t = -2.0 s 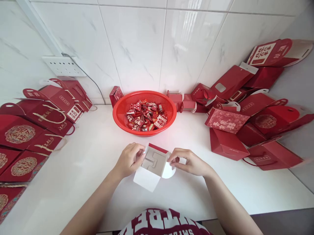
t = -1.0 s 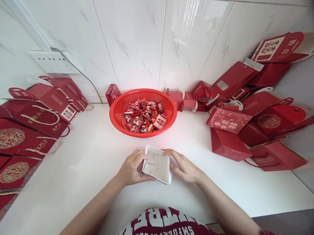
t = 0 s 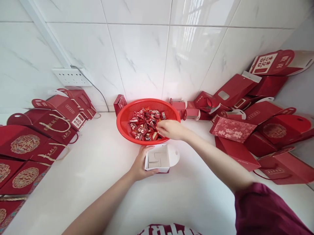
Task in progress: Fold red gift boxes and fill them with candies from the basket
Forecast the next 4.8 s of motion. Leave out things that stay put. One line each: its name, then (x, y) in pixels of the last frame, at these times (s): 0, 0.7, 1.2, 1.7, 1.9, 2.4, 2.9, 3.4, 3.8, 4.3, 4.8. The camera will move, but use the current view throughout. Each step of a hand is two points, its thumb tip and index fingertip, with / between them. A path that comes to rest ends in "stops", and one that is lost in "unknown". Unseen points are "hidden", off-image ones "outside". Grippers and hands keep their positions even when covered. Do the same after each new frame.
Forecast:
red candy with dark print: hidden hidden hidden (160, 117) (158, 117) (154, 160) stops
red patterned candy: hidden hidden hidden hidden hidden hidden hidden hidden (152, 125) (158, 159) (158, 159)
right hand: (160, 130)/(160, 135) (154, 125)/(152, 112) (152, 129)/(148, 126) (157, 119)/(157, 110) (156, 120)/(156, 112) (157, 130)/(150, 133) (150, 121)/(147, 122) (151, 124)/(148, 120) (152, 126)/(147, 125) (164, 124)/(161, 126) (158, 129)/(151, 129)

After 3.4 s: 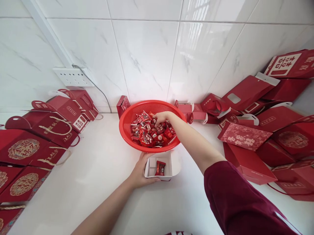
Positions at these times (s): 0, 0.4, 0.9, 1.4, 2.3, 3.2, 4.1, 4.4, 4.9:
red gift box with round-holed flaps: (159, 166) (160, 166) (160, 166) (160, 167) (160, 166) (160, 167) (160, 168) (161, 167) (163, 179)
red patterned candy: hidden (157, 129) (165, 168) stops
small orange-red candy: hidden hidden hidden hidden hidden hidden (147, 133) (157, 174) (157, 174)
left hand: (160, 180)/(156, 153) (160, 181)/(156, 153) (160, 180)/(157, 152) (161, 180)/(157, 152) (160, 181)/(156, 152) (160, 180)/(156, 152) (161, 181)/(156, 152) (161, 180)/(156, 151) (149, 188)/(151, 165)
right hand: (156, 127)/(152, 123) (158, 132)/(152, 129) (172, 130)/(168, 131) (163, 133)/(156, 133) unknown

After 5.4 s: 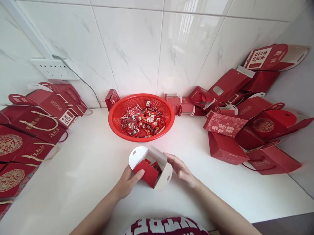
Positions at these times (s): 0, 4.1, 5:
red gift box with round-holed flaps: (150, 168) outside hidden
left hand: (142, 170)/(146, 158) (79, 175)/(74, 160) (160, 166)/(166, 153)
right hand: (178, 174)/(162, 154) (179, 152)/(176, 145) (184, 128)/(184, 123)

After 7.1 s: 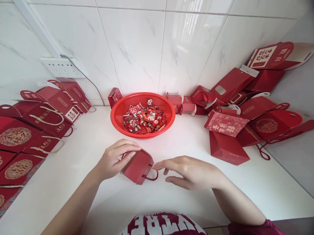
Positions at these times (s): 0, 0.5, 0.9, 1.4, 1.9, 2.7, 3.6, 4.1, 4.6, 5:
red gift box with cord handle and white label: (137, 166) (141, 172) (143, 169) (147, 173) (141, 163) (142, 173) (152, 166) (156, 165) (145, 153) (145, 153)
left hand: (131, 152)/(139, 148) (146, 185)/(145, 149) (143, 173)/(148, 173) (149, 185)/(153, 177) (133, 174)/(139, 175) (140, 188)/(144, 159) (150, 185)/(148, 154) (154, 186)/(148, 147) (144, 165)/(139, 140) (143, 165)/(138, 140)
right hand: (170, 179)/(154, 169) (150, 183)/(135, 167) (150, 180)/(136, 164) (162, 179)/(148, 171) (151, 174)/(148, 172) (140, 183)/(143, 174) (161, 170)/(156, 141) (165, 147)/(156, 153) (158, 121)/(155, 124) (153, 119)/(154, 117)

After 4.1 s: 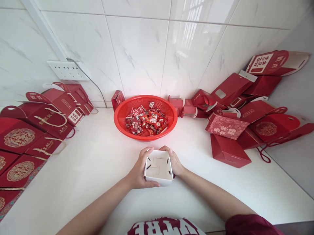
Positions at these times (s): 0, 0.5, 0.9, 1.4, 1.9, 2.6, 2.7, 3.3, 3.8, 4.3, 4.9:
red gift box with cord handle and white label: (158, 167) (148, 156) stops
candy with white label: hidden hidden hidden (150, 130) (146, 126) (155, 158) stops
red candy packet with gold lettering: hidden hidden hidden hidden hidden hidden hidden hidden (147, 121) (150, 115) (148, 155)
left hand: (159, 189)/(152, 149) (147, 167)/(142, 142) stops
right hand: (169, 149)/(159, 155) (162, 124)/(159, 126) (155, 122)/(156, 120) (153, 134)/(150, 130) (151, 122)/(152, 122) (154, 128)/(153, 129) (153, 134)/(153, 132) (149, 129)/(151, 129) (148, 125)/(150, 124) (150, 118)/(150, 116) (149, 120)/(148, 126)

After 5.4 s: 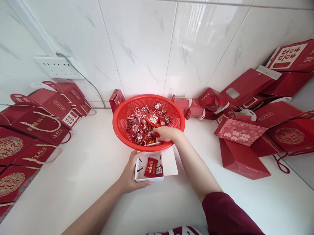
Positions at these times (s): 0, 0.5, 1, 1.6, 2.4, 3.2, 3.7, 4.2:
red gift box with cord handle and white label: (150, 167) (150, 166) (151, 167) (162, 181) (157, 183) (154, 189) (100, 155) outside
small red and gold candy: hidden (152, 131) (146, 172) (146, 172) hidden hidden hidden hidden
left hand: (150, 183)/(144, 152) (150, 183)/(145, 152) (151, 184)/(145, 151) (140, 172)/(147, 158) (150, 179)/(155, 162) (154, 206)/(153, 180) (98, 161)/(99, 144) outside
right hand: (160, 139)/(154, 137) (154, 130)/(152, 130) (155, 128)/(153, 131) (189, 169)/(187, 164) (171, 189)/(167, 183) (172, 187)/(170, 168) (175, 181)/(173, 163) (174, 176)/(172, 160)

